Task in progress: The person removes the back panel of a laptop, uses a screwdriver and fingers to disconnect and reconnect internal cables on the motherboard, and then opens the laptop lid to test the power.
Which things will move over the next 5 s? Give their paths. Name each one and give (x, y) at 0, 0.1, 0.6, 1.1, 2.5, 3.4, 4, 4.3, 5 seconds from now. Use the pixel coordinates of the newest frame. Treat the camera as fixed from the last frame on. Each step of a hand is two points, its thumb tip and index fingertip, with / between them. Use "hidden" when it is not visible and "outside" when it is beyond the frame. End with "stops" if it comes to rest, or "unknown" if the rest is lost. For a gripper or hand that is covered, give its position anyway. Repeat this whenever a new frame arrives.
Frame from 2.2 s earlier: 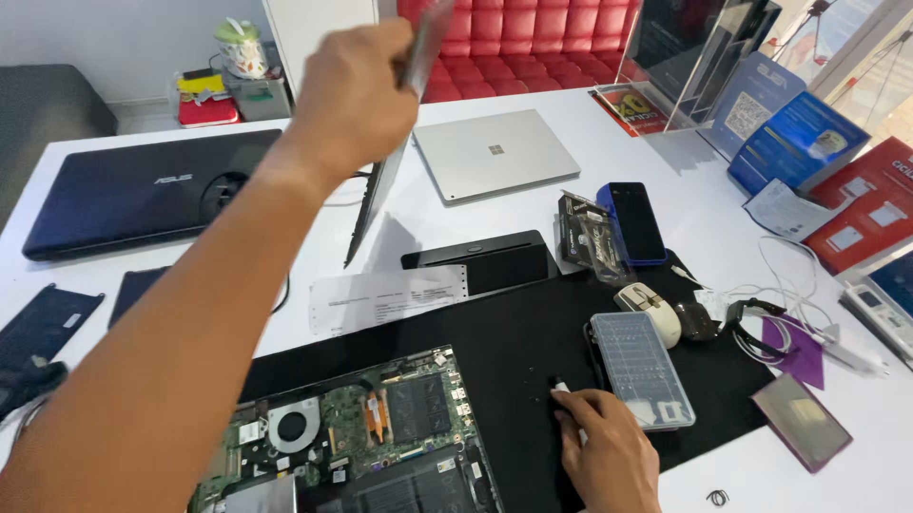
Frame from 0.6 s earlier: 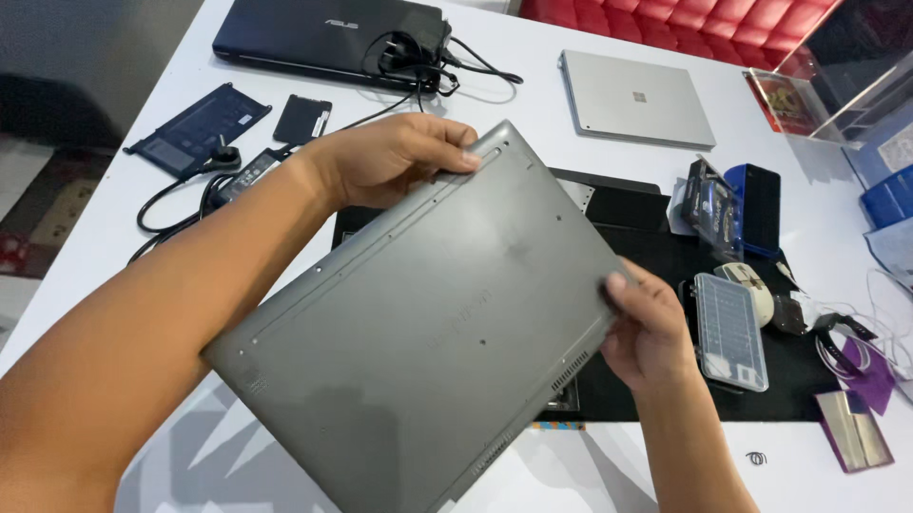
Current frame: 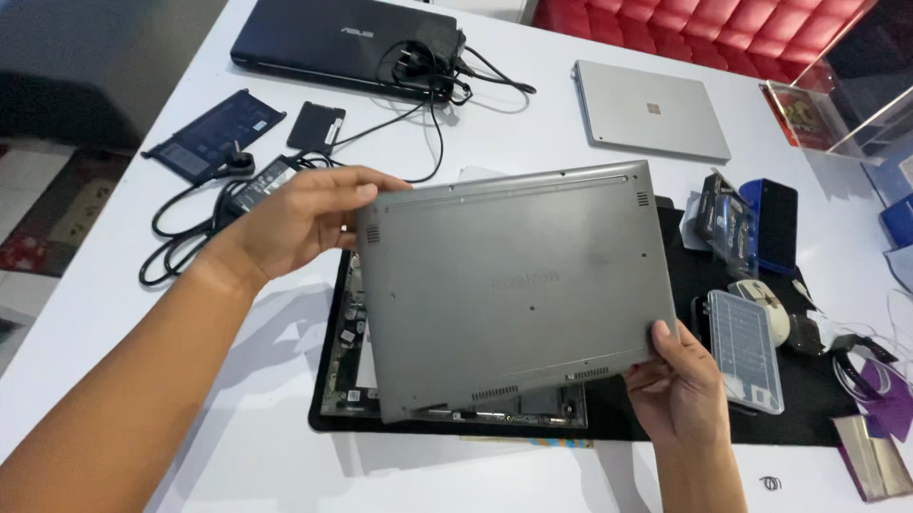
grey laptop back panel: (514, 289) (510, 311) (509, 300) (479, 226) (466, 327) (467, 315) (465, 317) (482, 249) (464, 323)
left hand: (374, 191)/(408, 192) (364, 169)/(409, 208) (397, 248)/(410, 246) (414, 305)/(408, 253) (349, 390)/(343, 342) (348, 368)/(348, 326) (350, 371)/(348, 332) (343, 300)/(341, 245) (347, 382)/(341, 339)
right hand: (657, 325)/(640, 316) (667, 310)/(651, 316) (720, 240)/(618, 240) (620, 313)/(625, 263) (582, 356)/(585, 321) (583, 344)/(591, 312) (579, 344)/(589, 313) (623, 291)/(632, 253) (578, 380)/(592, 320)

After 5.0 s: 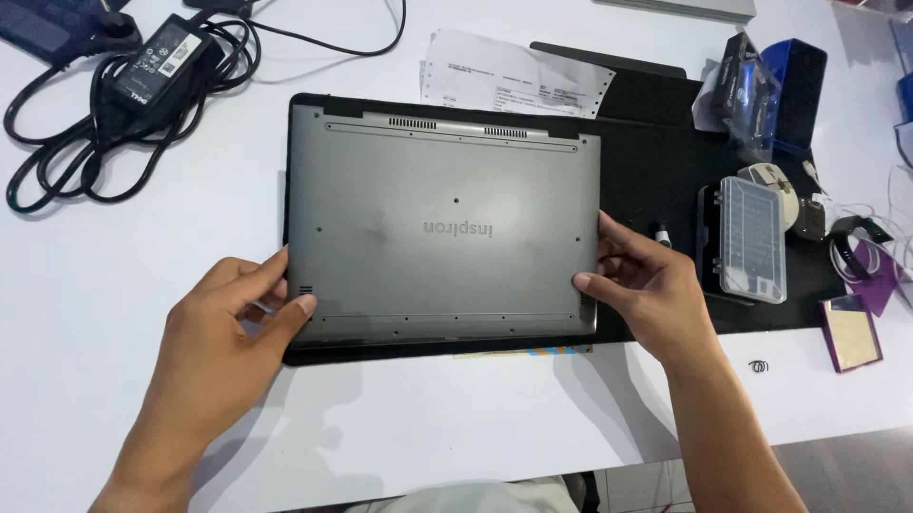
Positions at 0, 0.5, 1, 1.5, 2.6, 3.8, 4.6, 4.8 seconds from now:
grey laptop back panel: (445, 225) (445, 232) (439, 227) (443, 208) (447, 217) outside outside outside
left hand: (307, 305)/(292, 253) (310, 310)/(299, 263) (306, 301)/(292, 251) (300, 279)/(289, 226) (295, 293)/(279, 236) (323, 127)/(329, 102) (356, 129)/(354, 99) (368, 135)/(362, 102)
right hand: (579, 282)/(597, 212) (577, 288)/(596, 218) (572, 278)/(587, 215) (584, 265)/(595, 198) (591, 274)/(602, 208) outside/(697, 4) (632, 157)/(634, 122) (690, 221)/(702, 229)

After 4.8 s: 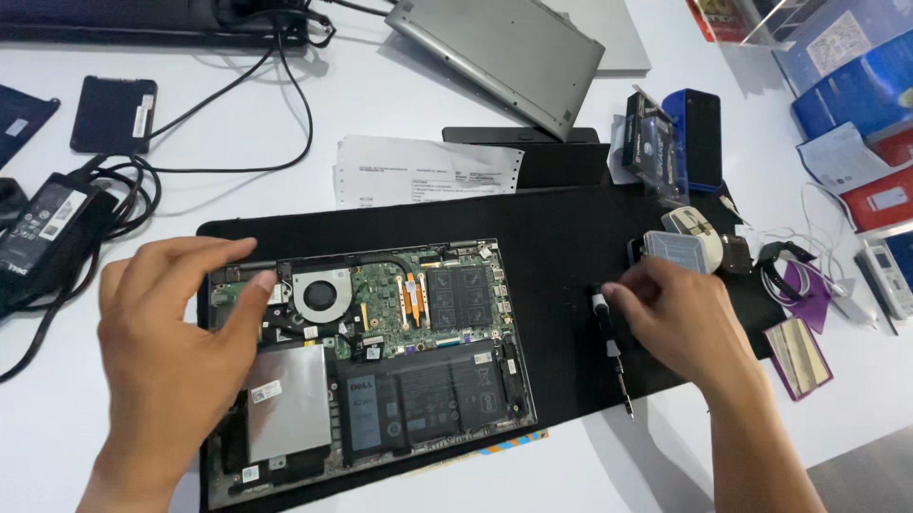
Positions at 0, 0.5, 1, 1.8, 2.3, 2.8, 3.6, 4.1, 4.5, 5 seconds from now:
black and white screwdriver: (612, 346) (626, 345) (715, 338) (458, 424) (419, 441) (409, 442) (393, 448) (348, 480) outside outside
left hand: (262, 275)/(249, 246) (527, 222)/(522, 223) (534, 225)/(532, 216) (337, 388)/(331, 386) (329, 413)/(292, 403) (333, 414)/(294, 403) (323, 438)/(290, 424) (326, 477)/(304, 417) outside/(272, 498) (296, 506)/(278, 496)
right hand: (611, 291)/(624, 295) (614, 354)/(619, 349) (650, 361)/(667, 358) (491, 397)/(502, 376) (473, 413)/(489, 395) (468, 415)/(481, 397) (453, 428)/(470, 402) (423, 435)/(454, 405) (353, 500)/(364, 465) (343, 490)/(358, 456)

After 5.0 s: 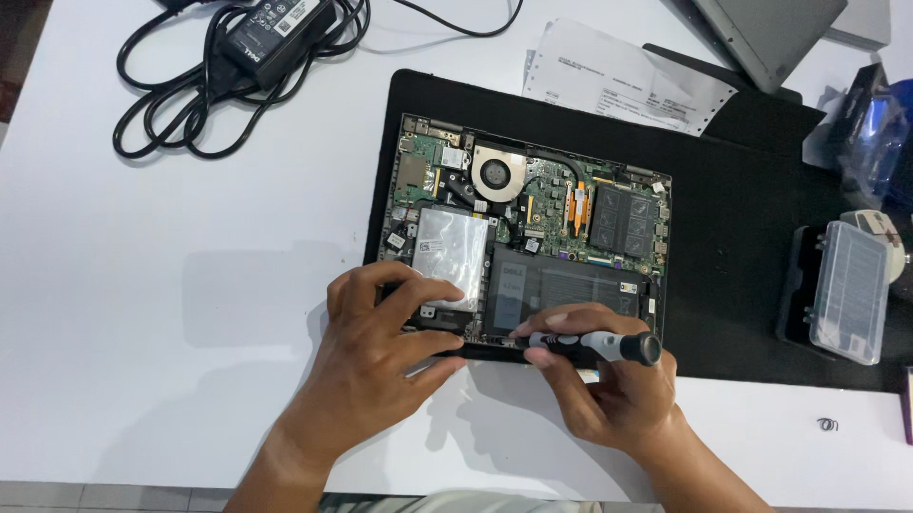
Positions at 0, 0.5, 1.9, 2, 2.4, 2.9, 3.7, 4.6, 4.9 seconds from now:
black and white screwdriver: (582, 343) (572, 339) (568, 356) (573, 364) (571, 372) (559, 351) (558, 365) (544, 369) (542, 375)
left hand: (464, 360)/(454, 345) (463, 354)/(456, 345) (475, 359)/(477, 342) (478, 357)/(477, 344) (478, 360)/(477, 341) (476, 351)/(477, 345) (484, 358)/(475, 345) (479, 363)/(473, 342) (474, 363)/(472, 344)
right hand: (534, 356)/(567, 329) (527, 350)/(559, 329) (523, 362)/(551, 337) (530, 367)/(556, 344) (530, 369)/(558, 351) (509, 361)/(609, 344) (507, 383)/(586, 382) (535, 413)/(586, 396) (557, 419)/(548, 368)

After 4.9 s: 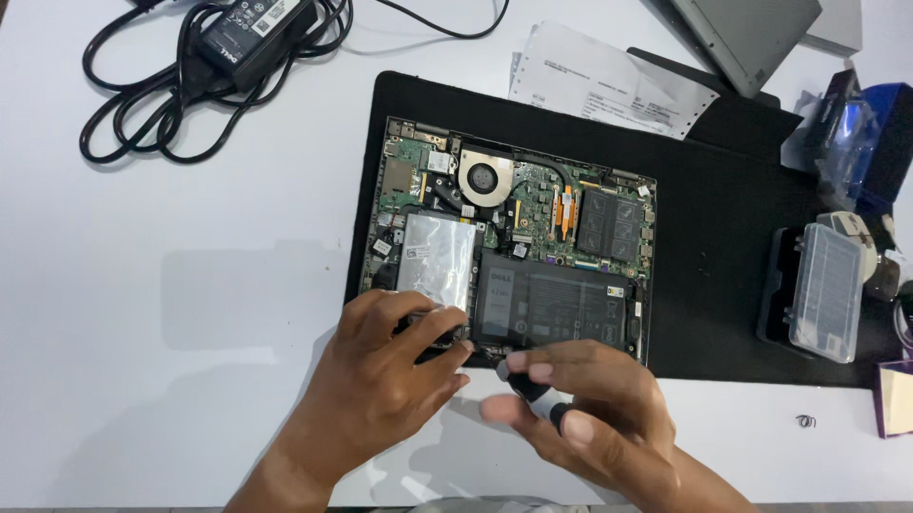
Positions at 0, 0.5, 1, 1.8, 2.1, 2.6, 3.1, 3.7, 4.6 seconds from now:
black and white screwdriver: (532, 389) (532, 392) (536, 367) (769, 300) (768, 293) (721, 311) (710, 319) stops
left hand: (462, 372)/(460, 353) (471, 373)/(462, 353) (462, 363)/(455, 346) (512, 341)/(501, 259) (539, 330)/(512, 249) (535, 277)/(518, 243) (522, 231)/(530, 224) (531, 227)/(526, 233) (532, 219)/(525, 223)
right hand: (548, 431)/(538, 379) (521, 406)/(550, 401) (510, 381)/(581, 379) (806, 288)/(909, 248) (780, 265)/(826, 240) (714, 290)/(741, 259) (712, 297)/(749, 269) (560, 278)/(561, 251) (538, 245)/(546, 225)

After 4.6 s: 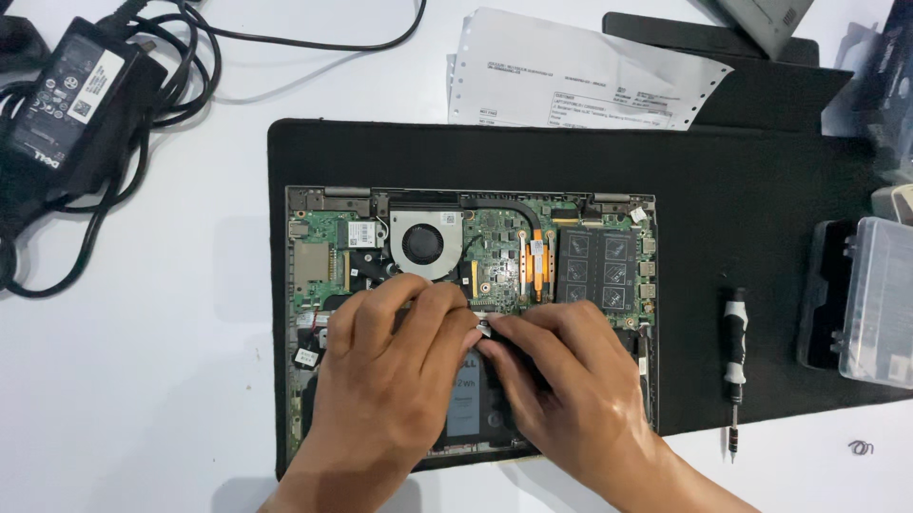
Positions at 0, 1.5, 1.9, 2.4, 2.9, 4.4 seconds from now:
left hand: (471, 326)/(468, 321) (468, 322)/(466, 322) (464, 330)/(463, 326) (474, 326)/(460, 325) (461, 326)/(461, 319) (451, 333)/(485, 287)

